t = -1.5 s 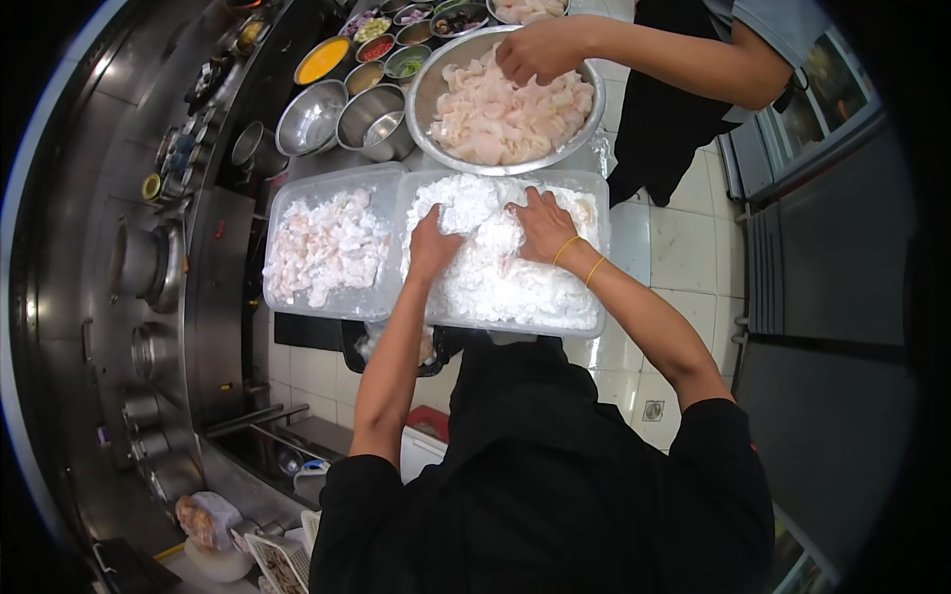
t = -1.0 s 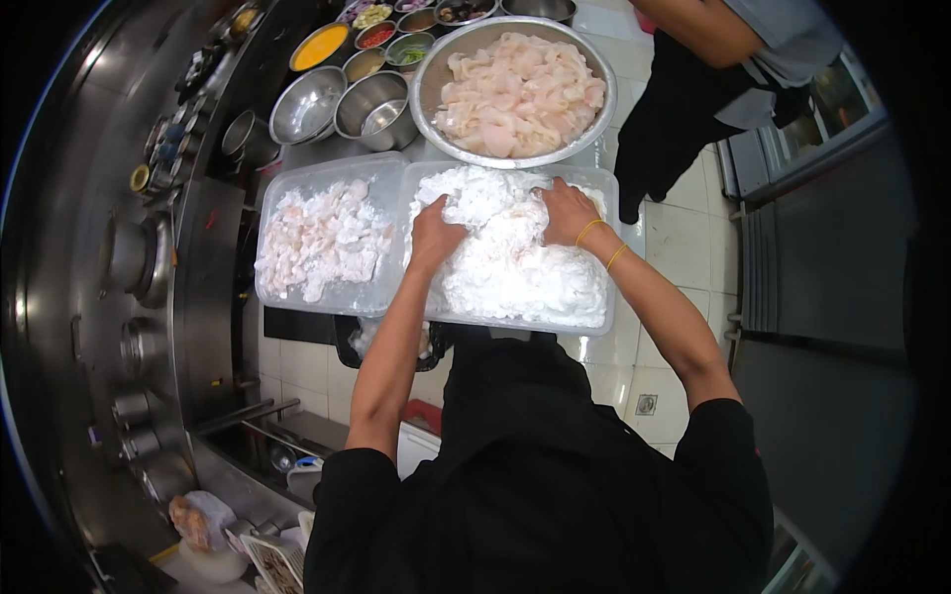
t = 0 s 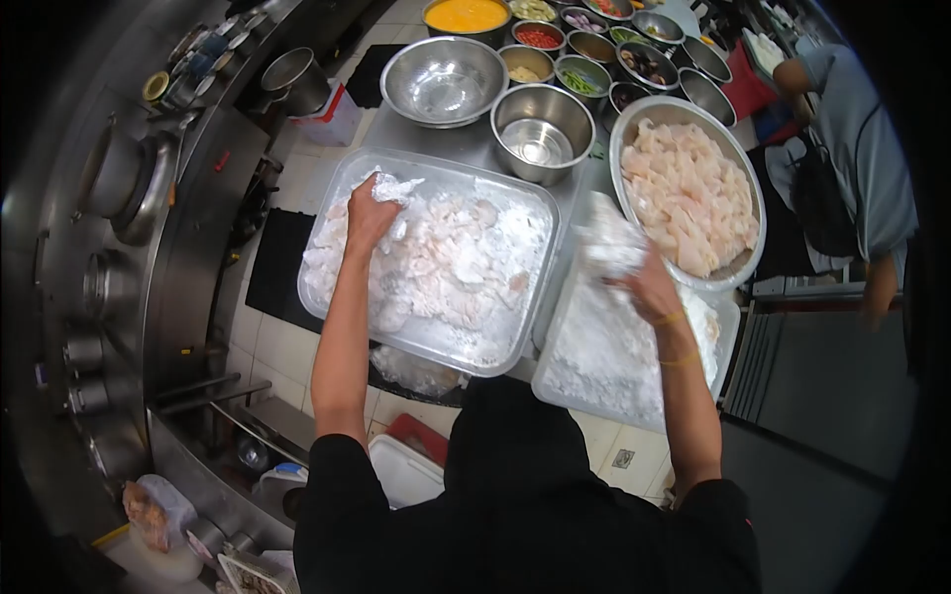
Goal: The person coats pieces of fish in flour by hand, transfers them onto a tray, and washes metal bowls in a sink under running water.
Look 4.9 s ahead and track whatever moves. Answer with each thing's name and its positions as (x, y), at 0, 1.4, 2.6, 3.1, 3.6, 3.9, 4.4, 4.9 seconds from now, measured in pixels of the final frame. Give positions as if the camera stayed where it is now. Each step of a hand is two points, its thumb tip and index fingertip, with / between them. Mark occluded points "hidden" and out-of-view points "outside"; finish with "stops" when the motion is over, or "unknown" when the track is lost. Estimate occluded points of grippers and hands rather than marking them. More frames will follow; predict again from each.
handful of flour-coated fish pieces: hidden (638, 332) (608, 298) (450, 182) hidden hidden hidden hidden
handful of flour-coated fish pieces: hidden (695, 325) (656, 323) (481, 192) hidden hidden hidden hidden
left hand: (396, 202)/(382, 174) (626, 341)/(653, 306) (611, 305)/(616, 282) (451, 188)/(454, 172) (600, 160)/(607, 148) (710, 148)/(705, 134) (703, 156)/(691, 146) (709, 150)/(692, 148)
right hand: (604, 271)/(600, 237) (687, 354)/(701, 321) (648, 337)/(655, 309) (494, 207)/(496, 193) (689, 223)/(697, 208) (736, 210)/(746, 209) (736, 173)/(719, 181) (729, 166)/(713, 176)

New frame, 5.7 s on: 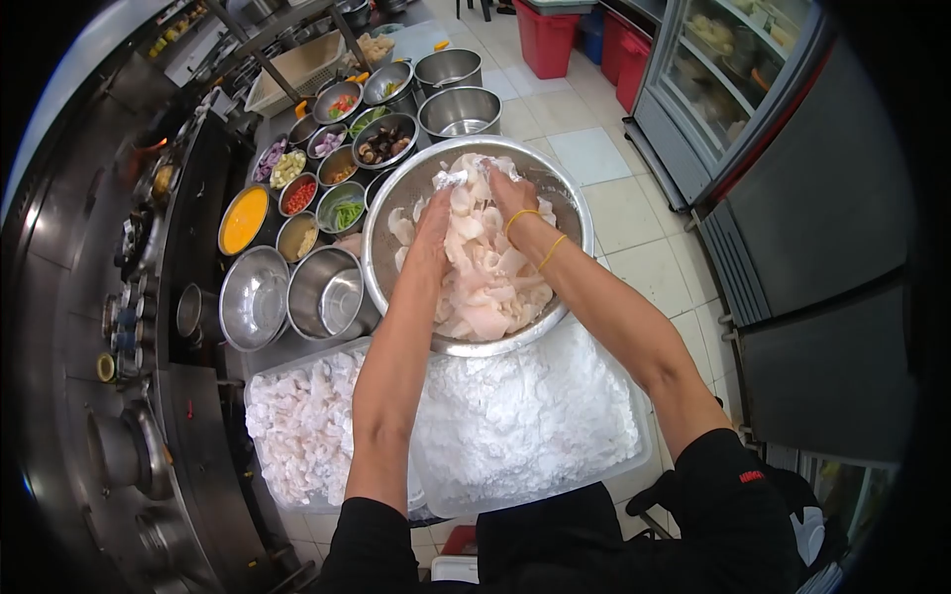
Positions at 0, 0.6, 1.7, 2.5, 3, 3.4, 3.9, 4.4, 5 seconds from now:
bunch of raw fish slices: (473, 208) (460, 225) (530, 429) (508, 411) (502, 433) (498, 430) (490, 424) (498, 426) (508, 427)
left hand: (455, 180)/(474, 178) (420, 187)/(449, 176) (495, 405)/(480, 366) (494, 419)/(468, 383) (479, 459)/(453, 412) (482, 441)/(459, 396) (479, 436)/(453, 397) (494, 438)/(463, 397) (485, 442)/(457, 400)
right hand: (483, 162)/(500, 189) (468, 172)/(490, 198) (586, 404)/(566, 367) (545, 394)/(522, 375) (553, 438)/(511, 398) (545, 447)/(512, 398) (519, 423)/(488, 394) (523, 421)/(491, 387) (535, 424)/(498, 384)

